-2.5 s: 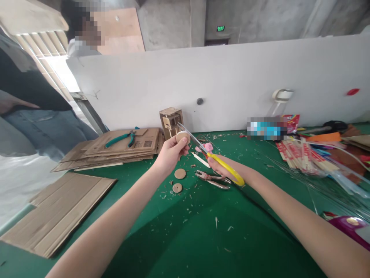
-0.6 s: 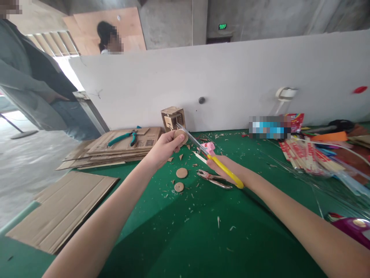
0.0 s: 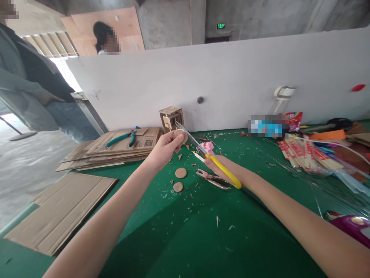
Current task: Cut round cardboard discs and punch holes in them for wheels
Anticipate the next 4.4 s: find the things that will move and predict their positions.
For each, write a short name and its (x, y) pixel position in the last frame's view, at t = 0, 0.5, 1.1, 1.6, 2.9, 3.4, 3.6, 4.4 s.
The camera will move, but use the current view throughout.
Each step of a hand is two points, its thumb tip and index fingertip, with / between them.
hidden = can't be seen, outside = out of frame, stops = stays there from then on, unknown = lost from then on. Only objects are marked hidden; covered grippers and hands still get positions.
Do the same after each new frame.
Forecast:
left hand: (186, 136)/(182, 144) (183, 132)/(179, 140) (186, 135)/(182, 143) (183, 140)/(176, 147) (183, 135)/(179, 142) (181, 136)/(172, 145) (181, 137)/(171, 145) (183, 136)/(175, 145)

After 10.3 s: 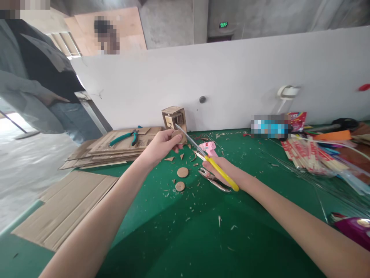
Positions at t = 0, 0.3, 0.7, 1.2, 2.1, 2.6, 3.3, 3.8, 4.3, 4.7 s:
scissors with yellow and red handles: (207, 157) (207, 157) (205, 158) (204, 159) (207, 155) (211, 150) (236, 127) (240, 144) (234, 156) (243, 157)
plain cardboard disc: (178, 137) (177, 137) (178, 139) (179, 141) (180, 140) (179, 136) (182, 167) (182, 171) (188, 173) (190, 155)
plain cardboard disc: (183, 172) (183, 172) (183, 172) (183, 172) (183, 172) (183, 172) (183, 172) (185, 175) (188, 175) (191, 157)
small cardboard disc with a hole: (180, 186) (180, 186) (180, 186) (180, 186) (180, 186) (180, 186) (180, 186) (182, 185) (189, 183) (189, 184)
left hand: (183, 136)/(180, 143) (183, 137)/(179, 143) (184, 139)/(178, 145) (184, 141)/(177, 147) (186, 143)/(179, 148) (183, 140)/(182, 141) (182, 174)/(186, 169) (184, 179)/(187, 169) (188, 176)/(190, 171) (192, 163)/(195, 153)
right hand: (199, 162)/(210, 170) (198, 163)/(209, 170) (198, 163)/(207, 170) (199, 165)/(207, 170) (200, 161)/(209, 163) (209, 150)/(213, 165) (226, 132)/(237, 150) (233, 147)/(244, 154) (233, 160)/(240, 161) (219, 142)/(221, 142)

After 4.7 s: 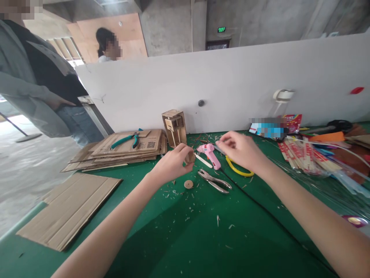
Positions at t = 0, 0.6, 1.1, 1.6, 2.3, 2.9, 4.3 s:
plain cardboard disc: (190, 157) (198, 153) (196, 155) (197, 151) (199, 152) (197, 153) (191, 148)
plain cardboard disc: (190, 158) (198, 155) (196, 156) (197, 152) (199, 153) (197, 154) (191, 149)
left hand: (191, 164)/(194, 154) (196, 152)/(198, 147) (196, 152)/(197, 152) (196, 148)/(197, 149) (198, 152)/(198, 146) (197, 154)/(197, 154) (192, 148)/(193, 150)
right hand: (216, 144)/(219, 144) (200, 156)/(199, 158) (198, 158)/(198, 160) (199, 154)/(200, 156) (201, 157)/(198, 155) (203, 162)/(211, 171) (247, 165)/(249, 166)

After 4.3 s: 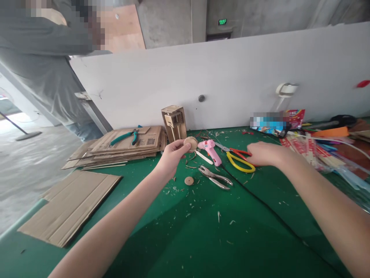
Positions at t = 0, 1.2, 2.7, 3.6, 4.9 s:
scissors with yellow and red handles: (232, 154) (211, 145) (203, 153) (204, 153) (198, 157)
plain cardboard disc: (190, 144) (177, 133) (178, 133) (177, 132) (173, 130)
plain cardboard disc: (190, 145) (178, 134) (178, 133) (178, 133) (174, 131)
left hand: (192, 144)/(193, 146) (179, 132)/(179, 134) (180, 132)/(177, 138) (180, 132)/(179, 133) (175, 131)/(172, 136)
right hand: (248, 162)/(250, 162) (202, 160)/(204, 159) (195, 159)/(203, 170) (197, 159)/(207, 168) (191, 165)/(199, 169)

